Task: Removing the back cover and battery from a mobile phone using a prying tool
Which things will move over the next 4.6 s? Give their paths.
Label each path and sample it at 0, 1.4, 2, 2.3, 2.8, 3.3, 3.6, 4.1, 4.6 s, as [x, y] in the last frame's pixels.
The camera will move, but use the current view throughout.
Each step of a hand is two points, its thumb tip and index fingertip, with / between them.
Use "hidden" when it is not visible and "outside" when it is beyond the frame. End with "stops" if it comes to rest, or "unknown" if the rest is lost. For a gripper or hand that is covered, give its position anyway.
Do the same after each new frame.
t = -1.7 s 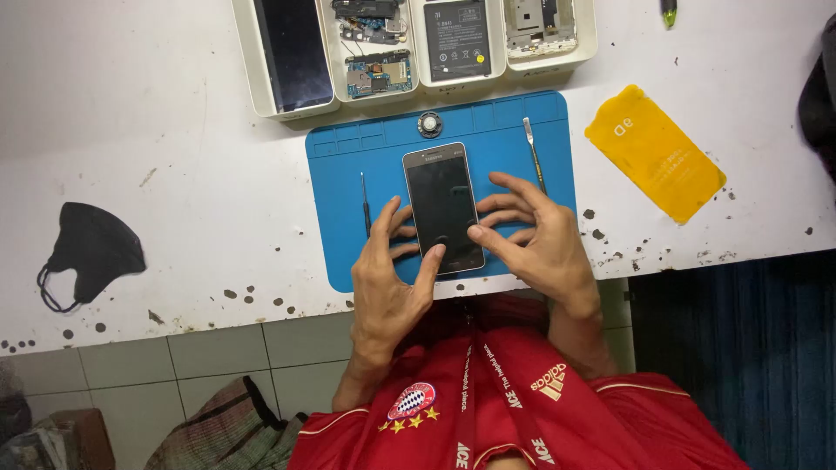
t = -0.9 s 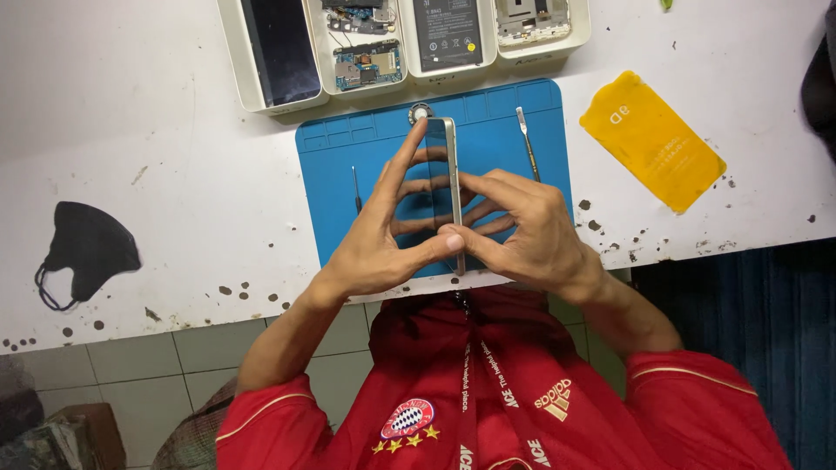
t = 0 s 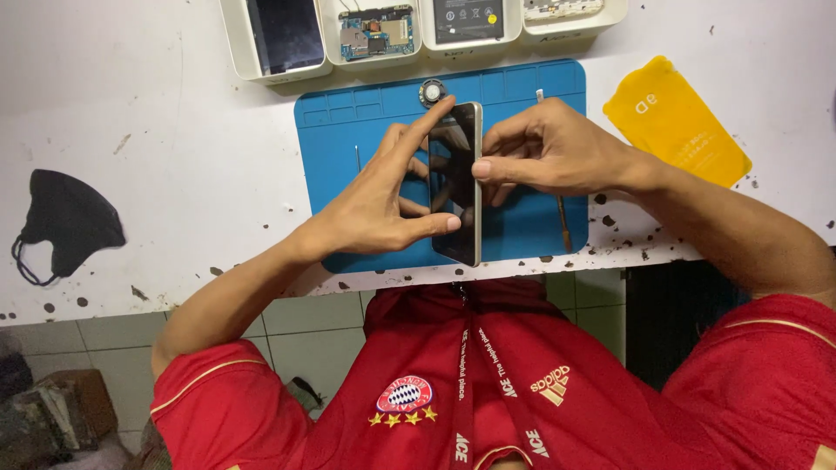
left hand: [463, 221]/[449, 101] [447, 220]/[452, 114] [441, 221]/[460, 126] [451, 212]/[464, 131] [452, 211]/[469, 137] [453, 211]/[475, 144] [449, 200]/[473, 145] stops
right hand: [474, 174]/[481, 185] [463, 170]/[480, 107] [463, 172]/[477, 118] [463, 173]/[485, 124] [468, 172]/[491, 129] [476, 165]/[499, 141] [473, 169]/[498, 134] [453, 179]/[471, 154] [465, 172]/[476, 160]

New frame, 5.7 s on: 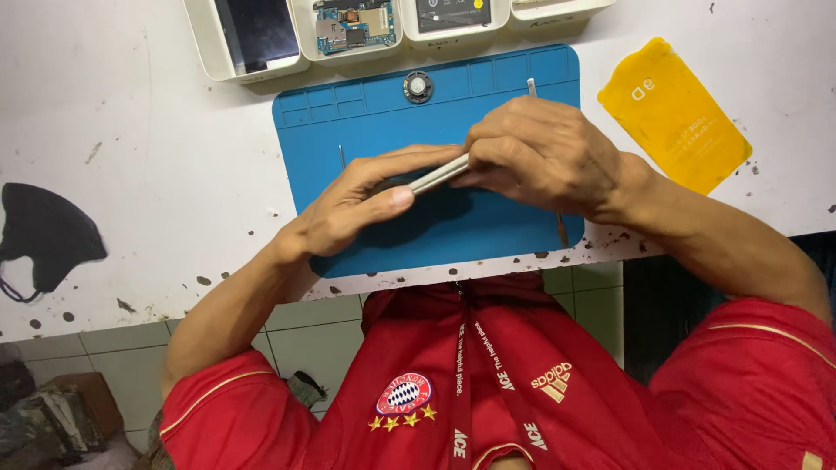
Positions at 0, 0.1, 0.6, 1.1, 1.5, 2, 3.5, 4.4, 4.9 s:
Samsung smartphone body: [436, 172] [431, 166] [411, 168] [408, 178] [407, 176] [440, 143] [470, 191] [459, 195] [458, 193]
white phone back cover: [439, 179] [432, 173] [413, 177] [409, 187] [409, 184] [435, 153] [450, 180] stops
metal prying tool: [560, 227] [560, 227] [560, 227] [560, 227] [560, 227] [560, 227] [560, 227] [552, 156] [542, 159]
left hand: [410, 193]/[454, 154] [428, 224]/[451, 146] [421, 188]/[449, 146] [420, 189]/[446, 171] [423, 192]/[447, 166] [422, 165]/[410, 119] [464, 212]/[467, 94] [450, 213]/[464, 97] [448, 215]/[464, 98]
right hand: [455, 174]/[474, 153] [456, 168]/[476, 142] [416, 181]/[443, 150] [410, 172]/[435, 155] [412, 174]/[434, 155] [453, 157]/[470, 142] [493, 187]/[493, 76] [543, 150]/[557, 121] [547, 166]/[520, 151]

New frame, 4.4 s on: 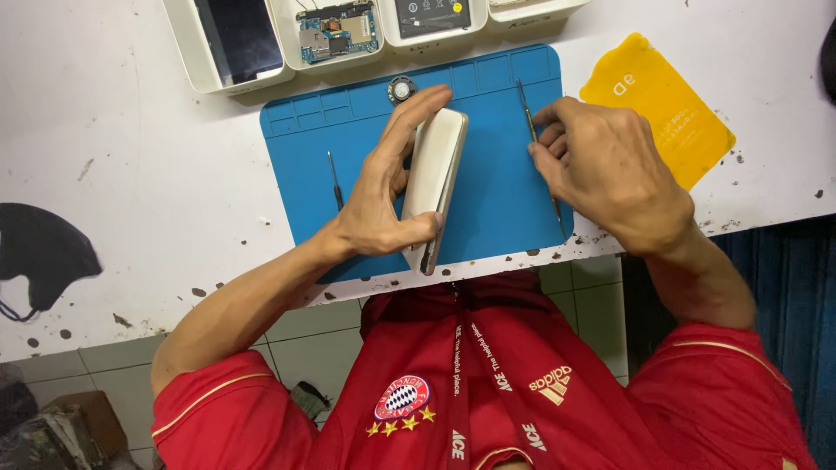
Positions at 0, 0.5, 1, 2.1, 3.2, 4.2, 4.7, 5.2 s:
Samsung smartphone body: [447, 196] [446, 195] [450, 196] [474, 197] [495, 184] [447, 186] [435, 186] [435, 186]
white phone back cover: [432, 185] [432, 186] [435, 185] [436, 181] [480, 178] [446, 180] [429, 188] [432, 184]
metal prying tool: [538, 154] [525, 157] [517, 143] [544, 133] [513, 76] [536, 153] [517, 84] [517, 84]
left hand: [439, 214]/[446, 99] [437, 216]/[447, 100] [443, 214]/[447, 101] [444, 219]/[456, 114] [473, 218]/[485, 116] [436, 219]/[454, 139] [394, 256]/[389, 155] [394, 230]/[381, 166]
right hand: [530, 149]/[542, 120] [532, 163]/[505, 150] [534, 143]/[539, 129] [528, 136]/[523, 117] [503, 197]/[473, 131] [541, 169]/[547, 151] [480, 228]/[452, 136] [477, 214]/[462, 144]

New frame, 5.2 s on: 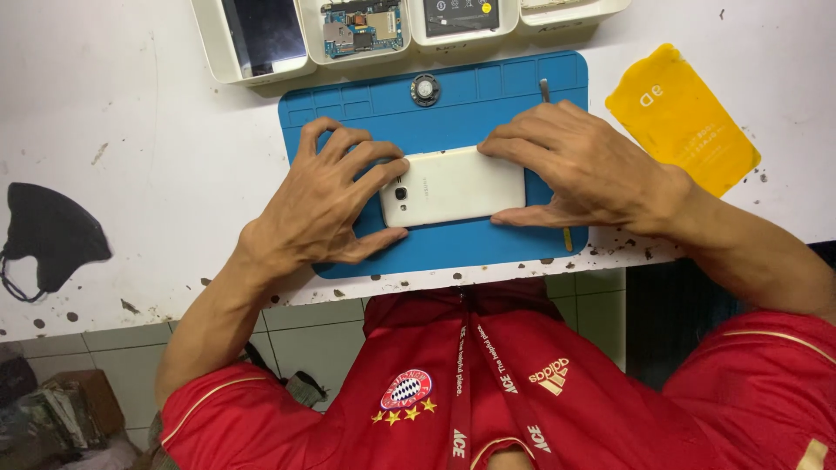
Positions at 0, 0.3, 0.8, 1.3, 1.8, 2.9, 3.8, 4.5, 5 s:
white phone back cover: [452, 187] [453, 186] [453, 185] [453, 185] [458, 194] [428, 159] [428, 153] [426, 152] [437, 167]
left hand: [411, 232]/[402, 166] [407, 233]/[398, 167] [404, 230]/[398, 166] [404, 231]/[396, 168] [392, 188]/[396, 178] [390, 182]/[353, 88] [387, 172]/[363, 96] [387, 167]/[361, 89] [401, 181]/[380, 103]
right hand: [495, 219]/[485, 148] [496, 220]/[484, 147] [497, 219]/[485, 146] [497, 220]/[483, 146] [507, 221]/[493, 158] [484, 234]/[458, 201] [472, 222]/[448, 205] [472, 224]/[448, 212] [470, 244]/[452, 231]

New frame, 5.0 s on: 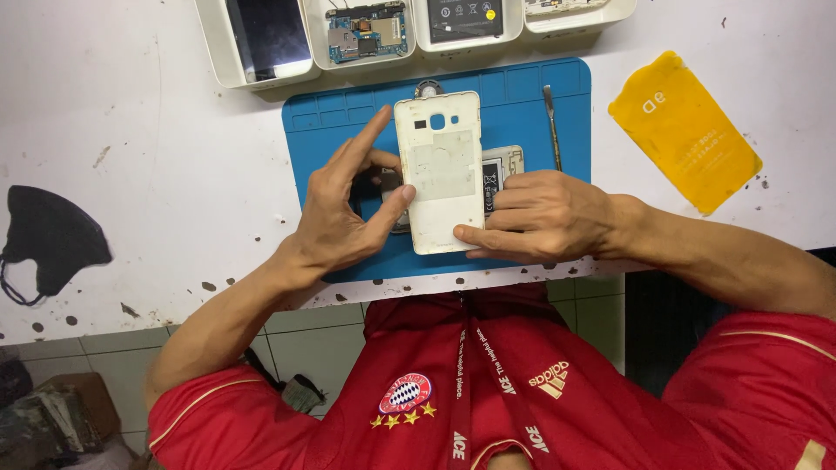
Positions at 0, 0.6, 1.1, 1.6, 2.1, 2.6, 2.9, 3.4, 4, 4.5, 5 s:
white phone back cover: [440, 172] [449, 189] [440, 180] [448, 184] [446, 192] [447, 200] [448, 196] [448, 196] [454, 212] [450, 206] [453, 205]
left hand: [404, 187]/[384, 109] [418, 198]/[406, 121] [402, 166]/[398, 105] [412, 184]/[408, 106] [396, 171]/[404, 115] [393, 166]/[408, 122] [398, 175]/[408, 120] [401, 175]/[412, 122] [409, 175]/[426, 145] [412, 180]/[417, 137] [409, 172]/[416, 132]
right hand: [473, 249]/[454, 237] [468, 198]/[490, 109] [470, 178]/[459, 90] [473, 178]/[464, 96] [476, 181]/[465, 107] [477, 186]/[463, 116] [477, 186]/[464, 114] [479, 183]/[467, 114] [483, 171]/[471, 137] [468, 194]/[463, 134] [469, 190]/[455, 152]

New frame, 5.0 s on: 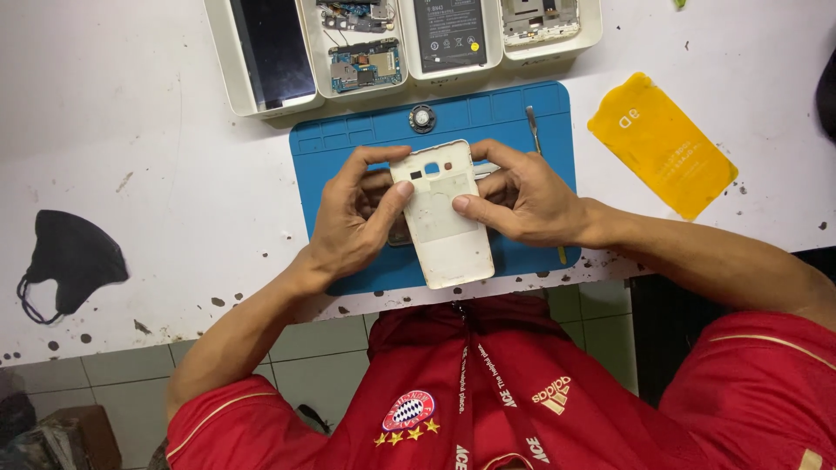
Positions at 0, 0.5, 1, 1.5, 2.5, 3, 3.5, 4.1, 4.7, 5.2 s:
white phone back cover: [444, 214] [444, 211] [444, 212] [442, 215] [438, 233] [430, 242] [445, 202] [442, 202] [439, 210] [438, 214]
left hand: [403, 185]/[409, 148] [415, 204]/[411, 142] [413, 202]/[408, 143] [408, 191]/[405, 148] [408, 181]/[410, 172] [422, 180]/[418, 185] [370, 153]/[365, 159] [403, 196]/[406, 130] [404, 185]/[401, 144] [416, 194]/[406, 161]
right hand: [459, 200]/[445, 166] [462, 199]/[448, 165] [462, 201]/[451, 167] [458, 205]/[446, 169] [451, 221]/[440, 189] [445, 228]/[432, 196] [462, 189]/[456, 154] [459, 192]/[457, 157] [455, 202]/[447, 158] [505, 119]/[503, 110]

